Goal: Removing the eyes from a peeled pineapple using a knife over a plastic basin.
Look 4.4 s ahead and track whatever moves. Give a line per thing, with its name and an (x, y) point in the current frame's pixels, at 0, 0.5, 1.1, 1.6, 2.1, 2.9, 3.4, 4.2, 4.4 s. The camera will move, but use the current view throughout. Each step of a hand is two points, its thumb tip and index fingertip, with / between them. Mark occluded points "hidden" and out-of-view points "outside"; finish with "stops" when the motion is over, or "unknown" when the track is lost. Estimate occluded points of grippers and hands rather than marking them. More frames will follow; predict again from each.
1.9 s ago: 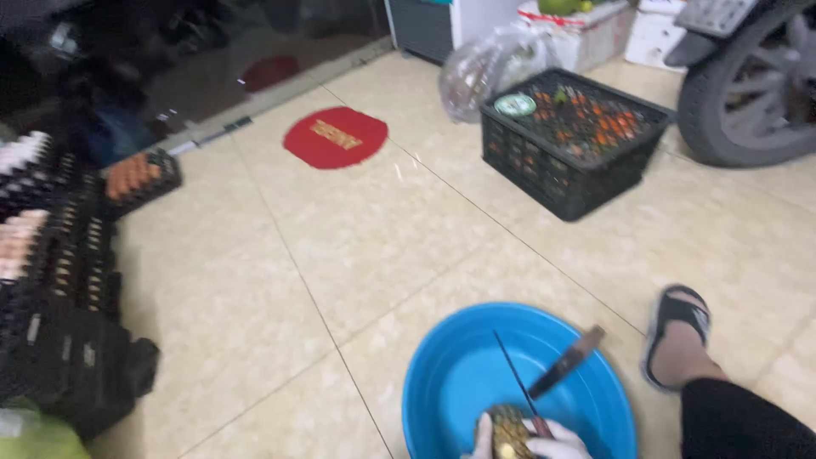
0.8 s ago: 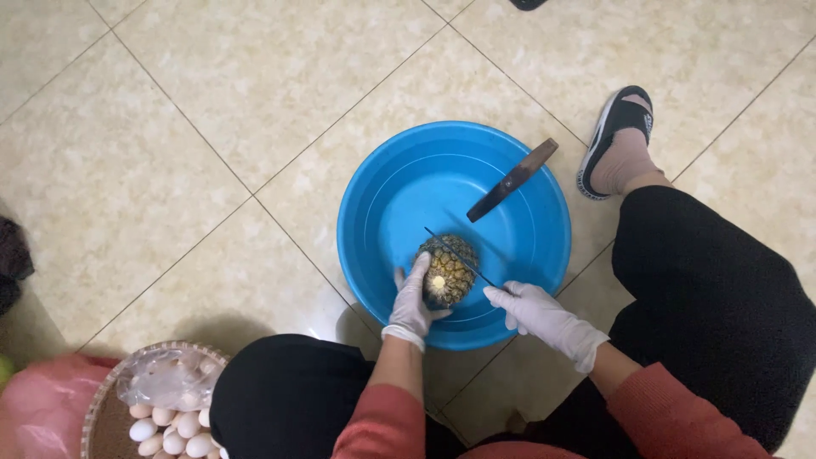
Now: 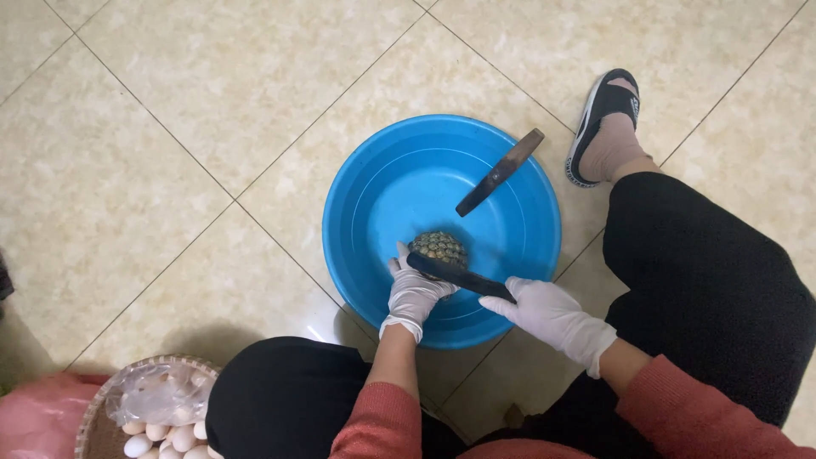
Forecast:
black-bladed peeling knife: (465, 278) (466, 281) (444, 246) (442, 255) (456, 259) (445, 235) (466, 274) (462, 267) (450, 259)
left hand: (441, 259)/(403, 251) (459, 285)/(397, 249) (459, 286)/(399, 253) (463, 284)/(403, 256) (465, 284)/(398, 256) (456, 293)/(393, 261) (456, 284)/(398, 233) (457, 270)/(386, 242) (452, 261)/(386, 244)
right hand: (484, 298)/(509, 283) (486, 303)/(514, 292) (464, 260)/(487, 273) (447, 264)/(476, 272) (468, 264)/(496, 282) (460, 250)/(482, 266) (483, 288)/(510, 284) (482, 286)/(511, 267) (463, 272)/(498, 267)

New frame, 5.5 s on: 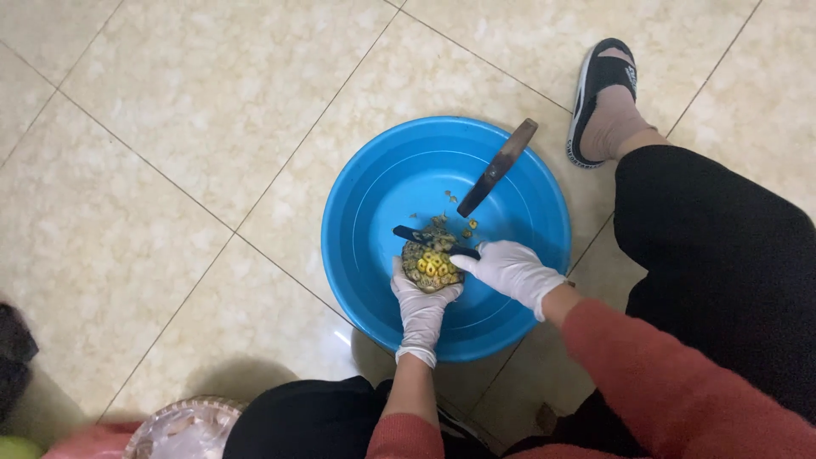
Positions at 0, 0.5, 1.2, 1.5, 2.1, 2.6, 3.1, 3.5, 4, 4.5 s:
small pineapple: (432, 261) (432, 261) (431, 265) (430, 263) (437, 255) (444, 248) (440, 248) (437, 248) (442, 254) (436, 257)
black-bladed peeling knife: (444, 245) (446, 249) (447, 240) (451, 237) (456, 249) (471, 270) (448, 253) (460, 256) (473, 270) (447, 246)
left hand: (457, 286)/(396, 259) (456, 286)/(396, 261) (454, 293)/(396, 267) (452, 293)/(396, 264) (412, 257)/(402, 265) (470, 274)/(402, 250) (466, 273)/(406, 248) (462, 274)/(399, 252) stops
right hand: (453, 254)/(484, 257) (454, 258)/(485, 260) (458, 246)/(487, 275) (466, 250)/(493, 272) (468, 262)/(499, 269) (491, 288)/(525, 265) (454, 261)/(491, 245) (475, 265)/(510, 253) (497, 281)/(520, 277) (457, 251)/(487, 247)

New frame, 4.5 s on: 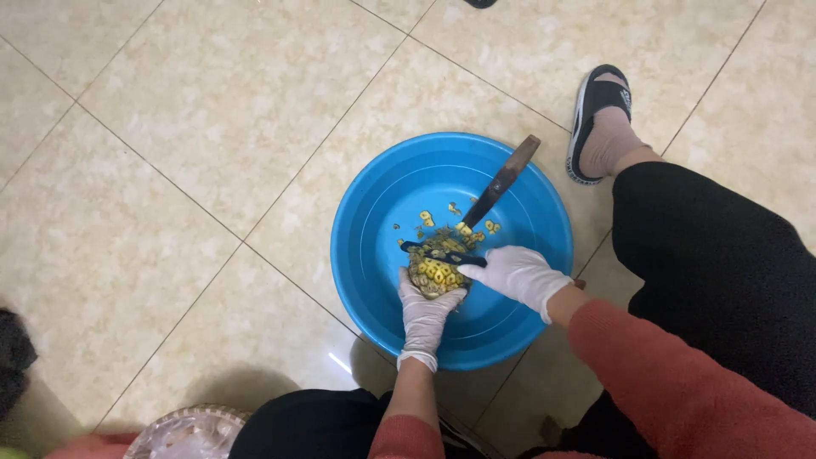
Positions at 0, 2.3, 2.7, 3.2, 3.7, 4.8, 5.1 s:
small pineapple: (439, 266) hidden (422, 257) (446, 257) (450, 256) (448, 267) (448, 268)
black-bladed peeling knife: (450, 256) hidden (445, 242) (472, 276) (458, 265) (448, 248) (472, 254)
left hand: (463, 288)/(398, 266) (420, 255)/(347, 240) (451, 260)/(383, 262) (472, 276)/(401, 259) (477, 276)/(407, 259) (476, 287)/(408, 268) (476, 287)/(408, 267)
right hand: (460, 260)/(489, 258) (428, 216)/(454, 236) (463, 257)/(495, 264) (491, 292)/(527, 269) (467, 278)/(505, 264) (476, 273)/(472, 265) (482, 259)/(514, 260)

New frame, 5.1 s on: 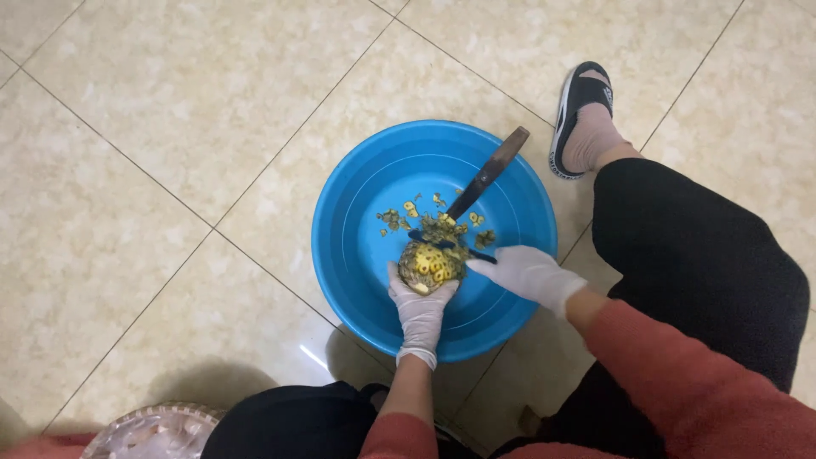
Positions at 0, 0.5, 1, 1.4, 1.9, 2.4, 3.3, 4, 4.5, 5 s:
black-bladed peeling knife: (456, 249) (449, 245) (444, 254) (457, 290) (439, 238) (443, 259) (452, 244) (448, 257) (445, 258) (448, 263)
left hand: (460, 282)/(391, 262) (435, 274)/(384, 271) (444, 290)/(382, 280) (437, 293)/(382, 276) (450, 289)/(380, 274) (448, 291)/(380, 277) (444, 285)/(387, 275) (441, 283)/(381, 280) stops
right hand: (467, 254)/(497, 255) (465, 254)/(491, 273) (462, 269)/(486, 285) (480, 303)/(508, 300) (465, 254)/(488, 266) (456, 268)/(482, 270) (466, 253)/(491, 263) (473, 267)/(494, 288) (457, 273)/(484, 276) (460, 275)/(487, 280)

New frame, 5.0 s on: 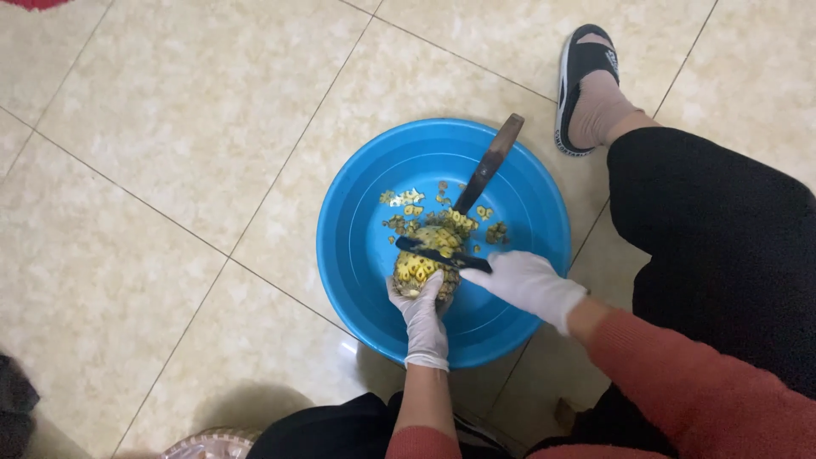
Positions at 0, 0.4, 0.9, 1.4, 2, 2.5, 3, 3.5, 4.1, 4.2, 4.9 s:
small pineapple: (427, 264) (426, 266) (423, 271) (423, 270) (414, 255) (416, 250) (415, 248) (419, 251) (417, 251) (417, 253) (417, 259)
black-bladed peeling knife: (449, 256) (455, 254) (459, 247) (441, 226) (448, 242) (444, 265) (443, 261) (437, 248) (423, 236) (427, 240) (423, 230)
left hand: (443, 273)/(389, 278) (439, 274)/(388, 281) (435, 279)/(388, 282) (433, 283)/(389, 284) (437, 278)/(362, 263) (437, 271)/(376, 254) (449, 272)/(379, 253) (447, 273)/(383, 255) stops
right hand: (460, 268)/(492, 268) (465, 269)/(497, 264) (468, 257)/(499, 258) (451, 241)/(478, 254) (468, 259)/(495, 266) (467, 278)/(498, 262) (462, 270)/(494, 250) (454, 262)/(489, 256) (431, 247)/(464, 240) (438, 247)/(472, 257) (436, 242)/(467, 252)

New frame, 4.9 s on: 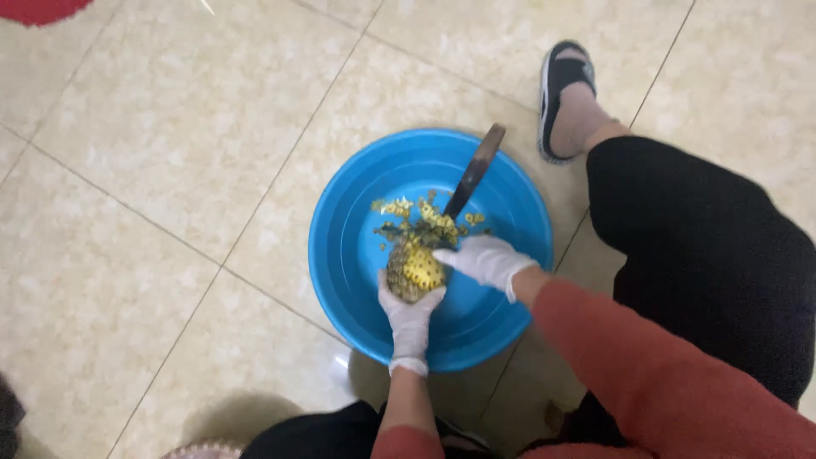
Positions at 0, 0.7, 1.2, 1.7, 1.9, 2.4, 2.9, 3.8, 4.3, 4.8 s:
black-bladed peeling knife: (423, 238) (436, 236) (452, 277) (431, 254) (448, 259) (442, 247) (426, 234) (450, 251) (446, 249) (430, 232)
left hand: (446, 286)/(383, 268) (439, 302)/(388, 279) (434, 293)/(378, 274) (435, 290)/(382, 274) (437, 291)/(382, 274) (372, 282)/(391, 282) (444, 296)/(382, 277) (428, 285)/(379, 277) (422, 286)/(377, 278) (420, 294)/(384, 278)
right hand: (437, 251)/(467, 260) (446, 246)/(473, 258) (468, 291)/(496, 283) (445, 267)/(474, 262) (458, 272)/(489, 270) (456, 259)/(484, 261) (435, 244)/(465, 261) (460, 263)/(491, 261) (463, 258)/(488, 268) (443, 240)/(464, 265)

